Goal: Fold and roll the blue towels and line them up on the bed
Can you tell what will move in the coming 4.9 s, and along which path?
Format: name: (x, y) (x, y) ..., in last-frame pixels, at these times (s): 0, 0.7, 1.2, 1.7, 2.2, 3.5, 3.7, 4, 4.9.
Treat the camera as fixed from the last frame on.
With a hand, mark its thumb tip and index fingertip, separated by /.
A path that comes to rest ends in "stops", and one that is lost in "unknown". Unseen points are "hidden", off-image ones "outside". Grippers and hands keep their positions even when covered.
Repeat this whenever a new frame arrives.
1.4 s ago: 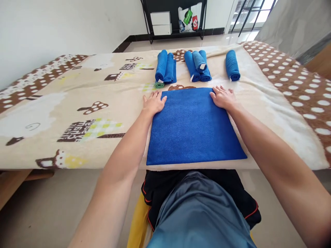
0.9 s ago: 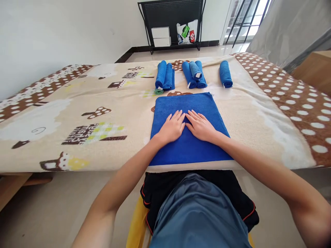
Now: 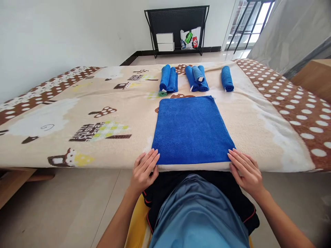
left hand: (156, 165)/(161, 155) (151, 155)/(152, 154) (151, 155)/(156, 156) (160, 154)/(162, 151) (172, 165)/(176, 149) (151, 156)/(155, 153) (150, 155)/(152, 153) (151, 148)/(153, 148) (180, 152)/(188, 140)
right hand: (232, 164)/(229, 156) (235, 154)/(235, 153) (235, 154)/(233, 150) (226, 150)/(231, 147) (210, 165)/(209, 149) (234, 155)/(230, 149) (234, 152)/(230, 148) (230, 142)/(230, 142) (199, 152)/(193, 142)

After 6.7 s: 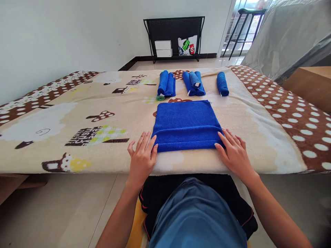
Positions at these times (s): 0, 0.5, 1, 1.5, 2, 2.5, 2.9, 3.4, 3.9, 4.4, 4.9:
left hand: (157, 148)/(159, 138) (155, 152)/(162, 146) (152, 155)/(158, 153) (182, 155)/(188, 145) (165, 151)/(169, 141) (159, 147)/(160, 141) (182, 148)/(183, 140) (168, 148)/(170, 138) (159, 145)/(159, 136) (153, 159)/(162, 147) (154, 157)/(162, 148)
right hand: (218, 146)/(217, 134) (226, 147)/(220, 142) (229, 150)/(225, 150) (197, 156)/(190, 146) (206, 149)/(205, 140) (211, 147)/(213, 137) (190, 152)/(190, 139) (204, 147)/(205, 135) (217, 144)/(218, 133) (226, 153)/(220, 145) (223, 150)/(220, 145)

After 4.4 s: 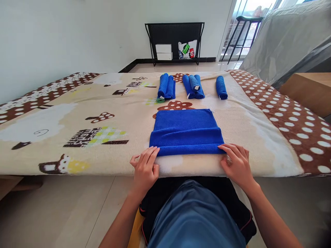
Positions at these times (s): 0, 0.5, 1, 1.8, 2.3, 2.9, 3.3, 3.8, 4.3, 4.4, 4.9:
left hand: (152, 161)/(161, 149) (153, 159)/(161, 150) (152, 153)/(159, 147) (152, 154)/(158, 148) (151, 154)/(158, 147) (150, 153)/(155, 147) (149, 156)/(155, 150) (162, 151)/(164, 143) (163, 148)/(163, 140) (161, 148)/(162, 140) (158, 146)/(159, 137)
right hand: (224, 156)/(219, 148) (222, 153)/(218, 148) (222, 150)/(218, 145) (222, 150)/(217, 145) (222, 151)/(218, 145) (224, 150)/(218, 144) (226, 151)/(219, 146) (211, 151)/(211, 141) (211, 147)/(211, 138) (212, 146)/(212, 139) (219, 144)/(218, 137)

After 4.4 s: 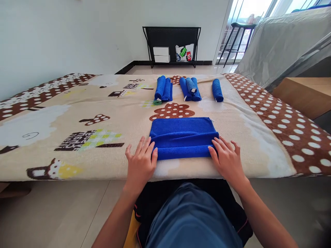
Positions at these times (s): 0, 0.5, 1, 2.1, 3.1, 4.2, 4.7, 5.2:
left hand: (157, 151)/(159, 143) (155, 149)/(156, 140) (152, 164)/(159, 152) (169, 153)/(171, 144) (169, 150)/(170, 144) (174, 149)/(176, 142) (161, 145)/(161, 138) (161, 143)/(162, 136)
right hand: (208, 149)/(208, 142) (215, 146)/(214, 139) (221, 158)/(213, 148) (200, 152)/(200, 141) (198, 149)/(199, 140) (189, 149)/(190, 139) (202, 144)/(205, 140) (204, 143)/(205, 138)

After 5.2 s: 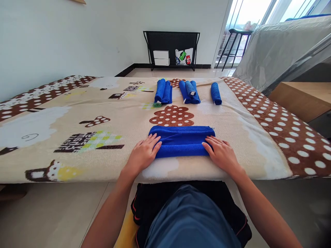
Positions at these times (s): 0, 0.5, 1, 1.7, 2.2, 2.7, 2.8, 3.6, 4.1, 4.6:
left hand: (161, 145)/(162, 138) (174, 144)/(175, 138) (178, 144)/(181, 137) (177, 137)/(178, 129) (157, 136)/(158, 128) (150, 158)/(158, 148) (151, 155)/(158, 146) (179, 159)/(184, 145) (153, 162)/(162, 146) (150, 156)/(158, 143)
right hand: (203, 145)/(204, 140) (188, 146)/(190, 138) (187, 145)/(186, 137) (183, 137)/(184, 130) (207, 134)/(206, 127) (218, 154)/(212, 146) (217, 151)/(211, 144) (194, 158)/(184, 145) (216, 157)/(209, 144) (217, 150)/(209, 140)

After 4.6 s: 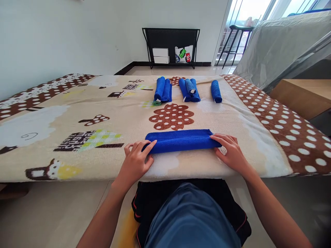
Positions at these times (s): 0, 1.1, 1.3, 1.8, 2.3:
blue towel: (180, 141) (181, 148) (181, 149) (180, 142) (182, 143)
left hand: (149, 154)/(157, 142) (161, 160)/(166, 145) (153, 162)/(158, 147) (170, 148)/(173, 137) (158, 152)/(158, 140)
right hand: (217, 148)/(209, 138) (208, 156)/(201, 142) (215, 156)/(210, 143) (198, 146)/(190, 135) (211, 148)/(208, 136)

